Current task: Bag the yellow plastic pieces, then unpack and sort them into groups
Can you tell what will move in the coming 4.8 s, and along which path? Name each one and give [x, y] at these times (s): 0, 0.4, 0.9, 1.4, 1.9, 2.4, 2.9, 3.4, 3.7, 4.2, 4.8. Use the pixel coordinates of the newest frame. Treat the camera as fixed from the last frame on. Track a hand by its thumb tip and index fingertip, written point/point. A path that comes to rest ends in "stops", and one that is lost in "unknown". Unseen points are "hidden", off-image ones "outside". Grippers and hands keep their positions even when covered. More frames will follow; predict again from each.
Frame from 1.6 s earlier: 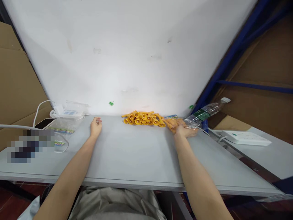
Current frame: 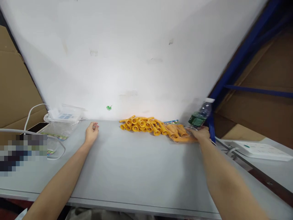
clear bag with colorful header: hidden hidden hidden hidden [56, 130] [61, 119] [85, 129] [87, 129] [88, 129] [90, 128] [93, 129]
yellow plastic horn-shaped piece: hidden hidden hidden hidden hidden hidden hidden [142, 122] [142, 117] [117, 134] [118, 135]
left hand: [96, 127]/[98, 124] [97, 127]/[99, 124] [97, 127]/[99, 124] [96, 127]/[99, 124] [77, 130]/[72, 122] [74, 115]/[76, 107] [93, 137]/[104, 134] [105, 132]/[99, 127] [105, 134]/[101, 128] [101, 132]/[102, 131] [105, 134]/[106, 135]
right hand: [189, 126]/[197, 126] [196, 124]/[207, 123] [160, 128]/[157, 128] [155, 120]/[154, 115] [142, 128]/[140, 119] [141, 127]/[139, 120] [138, 127]/[140, 120] [139, 125]/[140, 121] [143, 122]/[147, 118] [121, 138]/[123, 133] [122, 140]/[121, 135]

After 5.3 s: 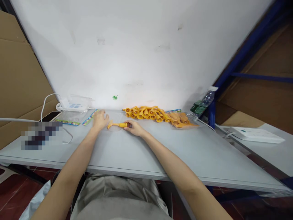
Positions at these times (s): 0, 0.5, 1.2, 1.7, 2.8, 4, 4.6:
clear bag with colorful header: [103, 120] [105, 118] [115, 119] [110, 123] [108, 121] [110, 122] [111, 123]
yellow plastic horn-shaped piece: [118, 125] [110, 119] [111, 120] [109, 123] [105, 126] stops
yellow plastic horn-shaped piece: hidden hidden hidden hidden [127, 110] [121, 119] [115, 123]
right hand: [124, 128]/[123, 123] [117, 123]/[116, 118] [119, 123]/[117, 119] [114, 127]/[111, 123] [128, 110]/[129, 110] [125, 119]/[126, 116] [118, 125]/[119, 122]

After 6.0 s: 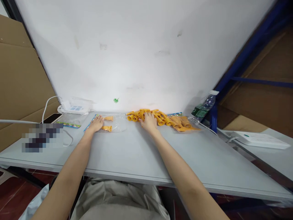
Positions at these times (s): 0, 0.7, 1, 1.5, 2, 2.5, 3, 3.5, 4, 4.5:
yellow plastic horn-shaped piece: hidden [135, 114] [137, 108] [126, 123] [120, 123] [122, 120] [121, 121] [119, 121] [113, 117] [111, 118]
left hand: [103, 119]/[102, 116] [103, 119]/[102, 117] [103, 119]/[102, 117] [103, 119]/[103, 117] [105, 120]/[106, 118] [107, 120]/[108, 119] [107, 120]/[108, 121] [103, 117]/[105, 116] [98, 115]/[101, 115] [100, 117]/[101, 114]
right hand: [141, 118]/[144, 115] [135, 115]/[135, 113] [139, 105]/[141, 100] [126, 125]/[122, 121] [124, 124]/[123, 124] [129, 124]/[128, 124] [128, 123]/[127, 124] [125, 122]/[126, 124] [120, 120]/[120, 118] [115, 117]/[116, 120]

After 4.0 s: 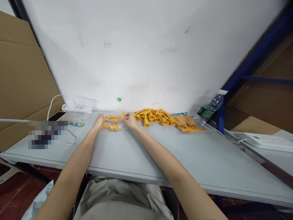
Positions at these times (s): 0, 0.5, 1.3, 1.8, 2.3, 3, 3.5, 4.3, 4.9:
yellow plastic horn-shaped piece: [146, 120] [146, 120] [146, 120] [146, 120] [146, 120] [145, 122] [135, 120] [117, 118] hidden
left hand: [101, 115]/[104, 114] [103, 116]/[104, 113] [106, 122]/[105, 115] [104, 121]/[105, 116] [102, 121]/[103, 116] [99, 122]/[101, 116] [101, 122]/[103, 116] [104, 120]/[105, 116] [105, 117]/[105, 116]
right hand: [123, 120]/[123, 117] [118, 116]/[119, 120] [119, 122]/[122, 121] [122, 124]/[123, 119] [123, 120]/[120, 116] [150, 123]/[140, 120] [132, 123]/[131, 116] [120, 125]/[121, 125] [125, 122]/[122, 123]

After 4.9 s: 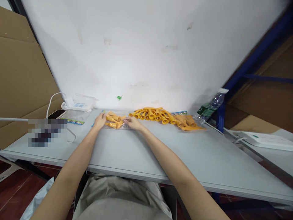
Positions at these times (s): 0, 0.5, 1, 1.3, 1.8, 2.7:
right hand: [125, 121]/[121, 121] [121, 126]/[117, 120] [120, 123]/[118, 117] [132, 115]/[129, 111] [135, 116]/[131, 114] [136, 115]/[133, 111]

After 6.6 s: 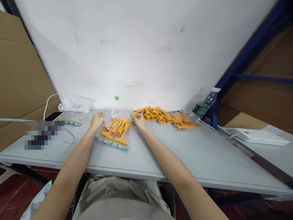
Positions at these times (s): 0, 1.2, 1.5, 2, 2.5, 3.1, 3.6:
clear bag with colorful header: [115, 130] [121, 129] [121, 131] [119, 130] [118, 131] [162, 106] hidden
left hand: [104, 114]/[105, 114] [115, 115]/[113, 116] [111, 117]/[112, 117] [109, 115]/[113, 117] [112, 111]/[117, 113] [107, 113]/[111, 111] [108, 117]/[111, 115]
right hand: [132, 115]/[135, 115] [130, 117]/[131, 116] [133, 119]/[133, 118] [127, 118]/[131, 117] [124, 120]/[125, 118] [172, 106]/[172, 106] unknown

